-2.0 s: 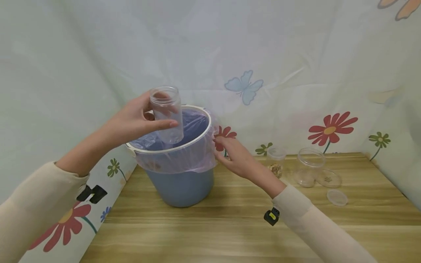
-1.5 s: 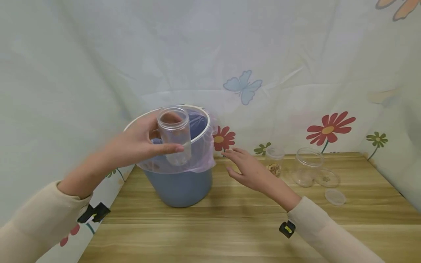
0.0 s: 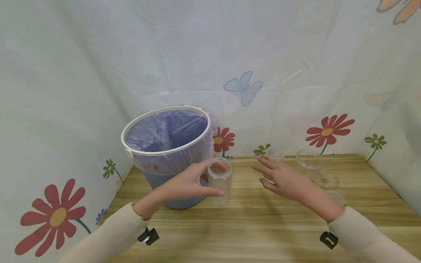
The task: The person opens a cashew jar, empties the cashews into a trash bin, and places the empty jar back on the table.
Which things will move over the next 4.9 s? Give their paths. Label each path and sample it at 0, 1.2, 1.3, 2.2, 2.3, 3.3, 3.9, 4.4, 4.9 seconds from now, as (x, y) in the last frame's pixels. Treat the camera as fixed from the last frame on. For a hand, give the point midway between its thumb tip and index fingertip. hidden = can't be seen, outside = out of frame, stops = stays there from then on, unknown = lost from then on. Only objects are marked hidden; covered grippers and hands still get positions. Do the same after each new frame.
empty clear plastic jar: (219, 181) (254, 188) (259, 188) (298, 187) (299, 187) (313, 187) stops
left hand: (221, 179) (255, 188) (261, 188) (294, 183) (297, 183) (306, 183) (289, 169) (261, 158) (265, 158)
right hand: (251, 172) (293, 163) (296, 163) (312, 160) (313, 159) (325, 163) (324, 158) (290, 145) (271, 144)

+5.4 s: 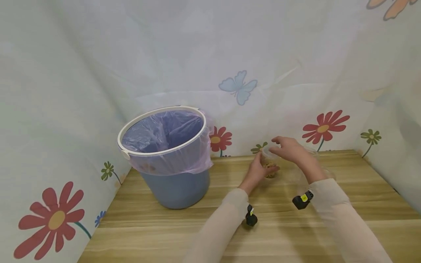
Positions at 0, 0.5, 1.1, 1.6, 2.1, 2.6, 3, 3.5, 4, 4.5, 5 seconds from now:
clear jar with cashews: (269, 164) (269, 165) (266, 167) (265, 168) (264, 171) stops
clear round jar lid: (270, 151) (269, 152) (266, 153) (264, 153) (264, 156) stops
left hand: (268, 157) (268, 159) (267, 161) (265, 164) (263, 168) stops
right hand: (265, 145) (262, 145) (259, 155) (258, 156) (258, 158) (255, 158) stops

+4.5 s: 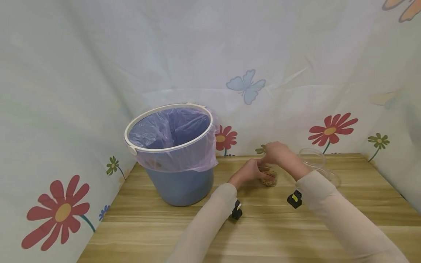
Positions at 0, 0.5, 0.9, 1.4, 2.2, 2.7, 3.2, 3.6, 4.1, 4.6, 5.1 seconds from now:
clear jar with cashews: (268, 173) (268, 174) (269, 173) (269, 174) (269, 173) (269, 173) (267, 174) (262, 175) (259, 177) stops
clear round jar lid: (269, 157) (268, 157) (269, 157) (269, 157) (269, 157) (267, 158) (264, 159) (263, 160) (260, 161) (258, 161) (261, 160)
left hand: (268, 170) (268, 171) (268, 172) (267, 171) (268, 171) (268, 170) (266, 171) (259, 176) (257, 175) stops
right hand: (259, 161) (259, 160) (258, 160) (254, 158) (258, 159) (256, 159) (257, 161) (252, 163) (248, 163) (245, 163) (251, 162)

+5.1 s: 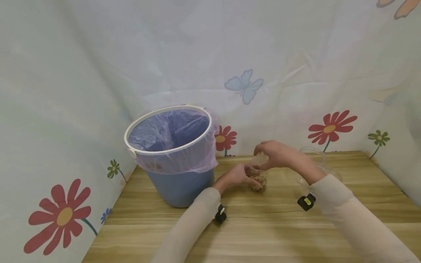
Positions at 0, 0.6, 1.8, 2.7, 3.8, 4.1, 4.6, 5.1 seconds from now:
clear jar with cashews: (259, 178) (258, 176) (259, 176) (259, 176) (258, 177) (257, 174) (256, 171) (246, 169)
clear round jar lid: (261, 159) (276, 163) (276, 174) (277, 175) (281, 177) stops
left hand: (255, 176) (256, 176) (256, 176) (256, 176) (256, 175) (257, 173) (255, 169) (245, 168)
right hand: (251, 161) (265, 164) (267, 171) (265, 165) (255, 135) (252, 132) (250, 126) (241, 125)

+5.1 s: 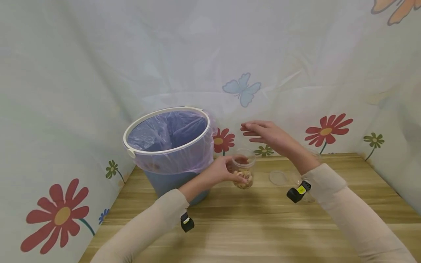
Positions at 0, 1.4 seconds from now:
clear jar with cashews: (243, 170) (210, 178)
left hand: (243, 169) (212, 180)
right hand: (239, 126) (204, 127)

